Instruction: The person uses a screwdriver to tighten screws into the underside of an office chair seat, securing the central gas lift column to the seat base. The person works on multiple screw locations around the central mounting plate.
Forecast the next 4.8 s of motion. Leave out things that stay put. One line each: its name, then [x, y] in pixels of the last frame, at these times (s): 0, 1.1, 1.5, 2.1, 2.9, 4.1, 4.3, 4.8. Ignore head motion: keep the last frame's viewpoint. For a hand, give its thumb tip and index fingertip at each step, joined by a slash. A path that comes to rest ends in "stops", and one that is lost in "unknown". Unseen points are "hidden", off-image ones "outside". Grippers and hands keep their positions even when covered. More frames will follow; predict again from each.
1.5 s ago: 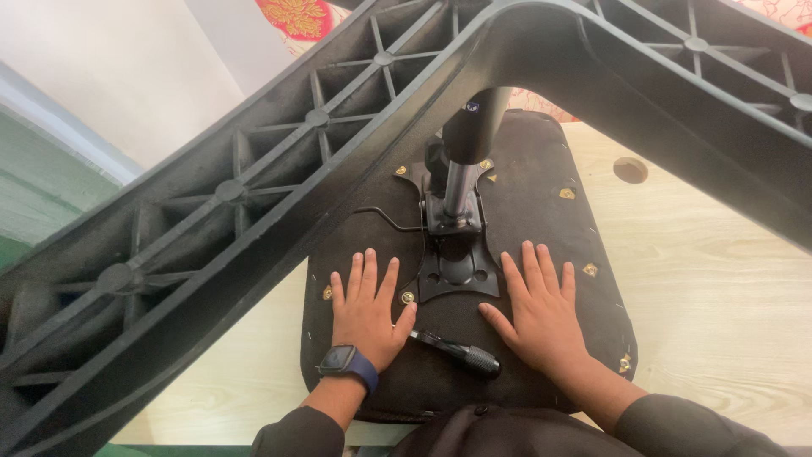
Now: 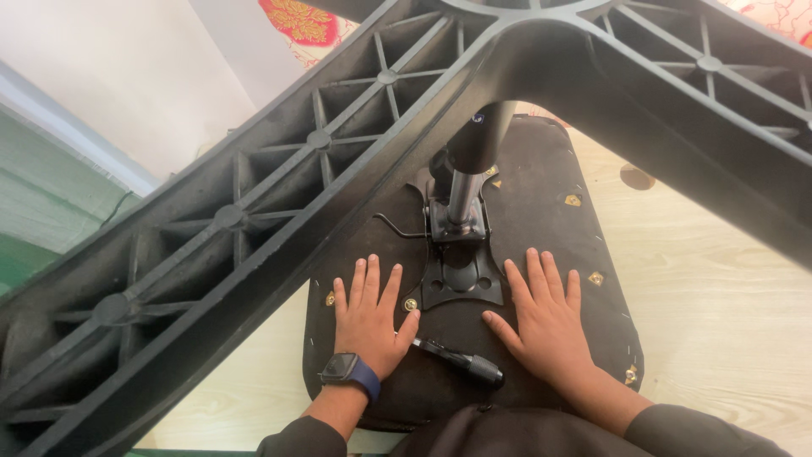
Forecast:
black-handled screwdriver: [449, 354] [449, 354] [449, 354] [449, 354] [449, 354] [466, 311] [461, 267] [421, 254]
left hand: [413, 313]/[394, 267] [415, 310]/[393, 263] [410, 304]/[375, 266] [365, 295]/[328, 290] [366, 284]/[340, 294] [401, 317]/[404, 314] [418, 307]/[420, 299] [416, 304]/[419, 298]
right hand: [488, 314]/[513, 261] [490, 311]/[512, 259] [489, 311]/[512, 259] [493, 314]/[515, 260] [493, 313]/[514, 261] [490, 324]/[484, 298] [472, 277]/[470, 239] [420, 259]/[397, 187]

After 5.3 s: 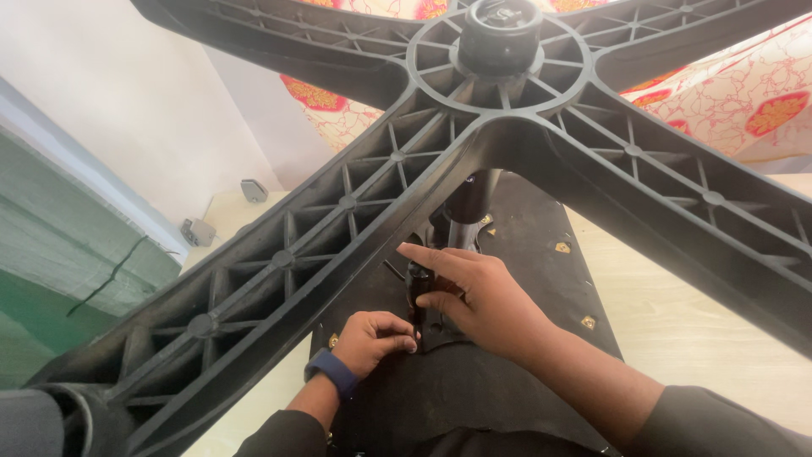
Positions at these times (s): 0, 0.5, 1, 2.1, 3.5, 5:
black-handled screwdriver: [419, 301] [410, 300] [404, 298] [402, 305] [404, 295] [409, 287]
left hand: [412, 342]/[415, 338] [408, 336]/[409, 331] [411, 341]/[410, 332] [405, 327]/[416, 316] [394, 302]/[411, 287] [412, 315]/[409, 286]
right hand: [424, 304]/[402, 245] [418, 303]/[391, 251] [394, 302]/[391, 264] [405, 287]/[380, 268] [412, 272]/[394, 259] [407, 296]/[407, 257]

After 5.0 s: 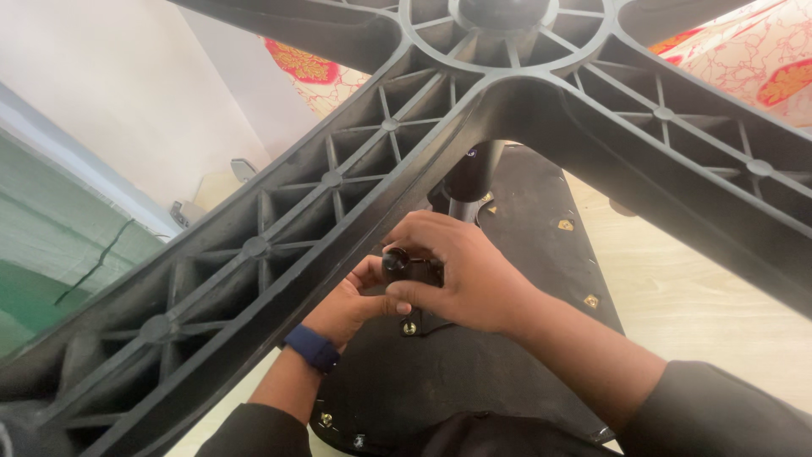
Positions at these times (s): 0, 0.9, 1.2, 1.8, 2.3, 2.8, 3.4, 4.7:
black-handled screwdriver: [400, 279] [406, 287] [407, 276] [407, 289] [408, 288] [407, 288] [408, 282] [418, 281]
left hand: [404, 307]/[400, 277] [397, 289]/[402, 286] [404, 296]/[403, 275] [401, 302]/[403, 277] [404, 299]/[403, 270] [402, 300]/[409, 274] [404, 294]/[415, 274] [420, 302]/[415, 274]
right hand: [397, 291]/[395, 250] [407, 275]/[397, 244] [399, 289]/[389, 250] [408, 279]/[387, 252] [408, 274]/[390, 243] [408, 272]/[394, 259] [413, 263]/[398, 249] [411, 288]/[402, 261]

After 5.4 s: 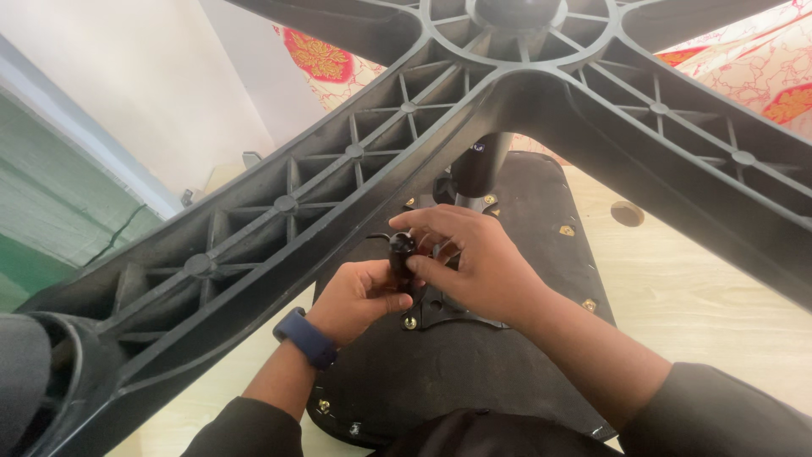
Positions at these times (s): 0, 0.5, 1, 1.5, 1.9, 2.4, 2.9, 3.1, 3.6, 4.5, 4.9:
left hand: [408, 302]/[418, 280] [411, 303]/[421, 277] [411, 303]/[420, 276] [416, 304]/[414, 282] [414, 298]/[418, 276] [405, 297]/[415, 265] [408, 298]/[414, 264] [417, 303]/[412, 277] [415, 299]/[413, 276] [407, 293]/[409, 265] [408, 294]/[417, 270]
right hand: [420, 265]/[399, 226] [417, 263]/[394, 227] [420, 258]/[392, 224] [410, 268]/[396, 233] [417, 268]/[403, 221] [429, 261]/[400, 234] [422, 258]/[398, 223] [414, 269]/[399, 222] [412, 262]/[402, 218] [403, 268]/[390, 221] [409, 261]/[398, 217]

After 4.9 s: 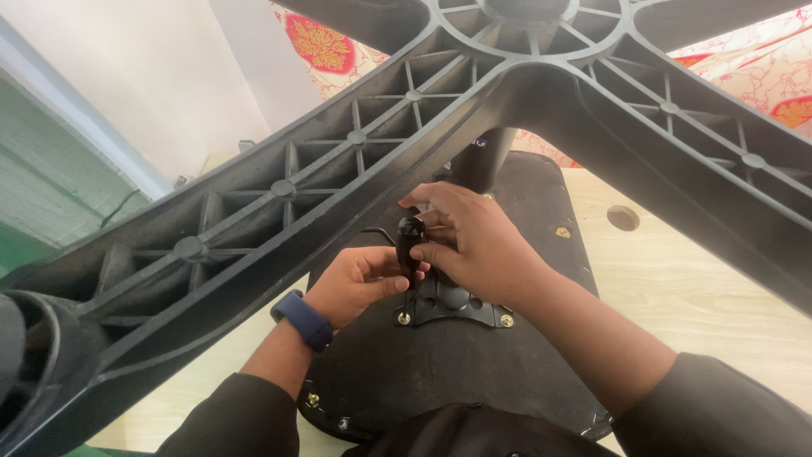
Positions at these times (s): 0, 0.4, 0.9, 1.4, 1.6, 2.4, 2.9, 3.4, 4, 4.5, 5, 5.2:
black-handled screwdriver: [407, 263] [411, 260] [411, 264] [407, 269] [409, 267] [413, 267] [414, 266] [418, 265] [425, 263] [424, 261] [417, 270] [414, 273]
brass screw: [403, 317] [402, 318] [403, 317] [403, 321] [404, 319] [405, 315] [403, 319] [400, 318] [398, 319] [396, 317] [380, 296] [380, 297]
left hand: [409, 285]/[419, 262] [405, 284]/[419, 258] [412, 290]/[414, 264] [417, 298]/[410, 269] [415, 296]/[419, 266] [417, 299]/[417, 266] [413, 308]/[411, 258] [399, 324]/[402, 310] [394, 325]/[399, 312] [396, 321]/[394, 311] [378, 295]/[382, 286] [378, 298]/[382, 288]
right hand: [413, 251]/[403, 206] [424, 243]/[399, 203] [414, 251]/[402, 204] [412, 257]/[405, 214] [430, 250]/[395, 223] [418, 260]/[403, 218] [425, 251]/[411, 216] [426, 245]/[416, 211] [438, 242]/[422, 207] [436, 243]/[422, 209] [427, 254]/[414, 219] [422, 260]/[410, 227]

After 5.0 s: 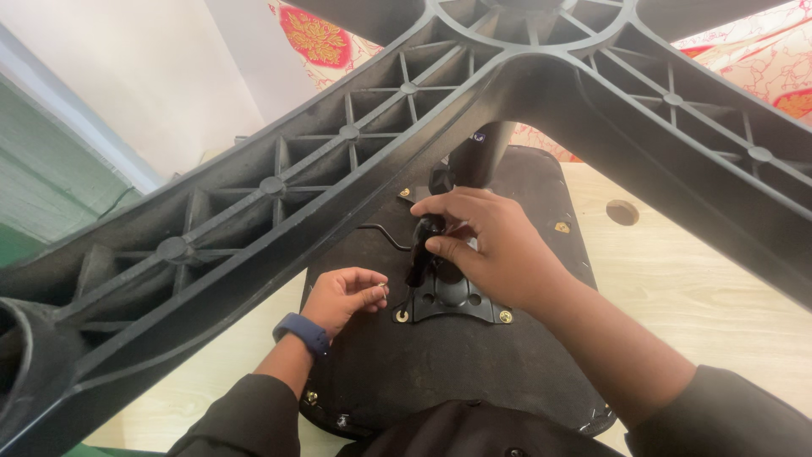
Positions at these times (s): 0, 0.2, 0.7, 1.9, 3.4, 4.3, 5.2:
black-handled screwdriver: [420, 261] [417, 264] [420, 260] [415, 266] [329, 291] [320, 292] [330, 281]
brass screw: [383, 289] [383, 291] [379, 287] [358, 287] hidden hidden [266, 336]
left hand: [381, 289]/[385, 279] [381, 292]/[385, 282] [377, 291]/[381, 281] [356, 294]/[357, 283] [268, 337]/[264, 329] [302, 317]/[297, 308] [231, 322]/[231, 316]
right hand: [429, 245]/[416, 210] [424, 251]/[411, 218] [430, 246]/[417, 212] [435, 252]/[426, 214] [351, 290]/[343, 260] [341, 290]/[339, 262] [361, 271]/[363, 245]

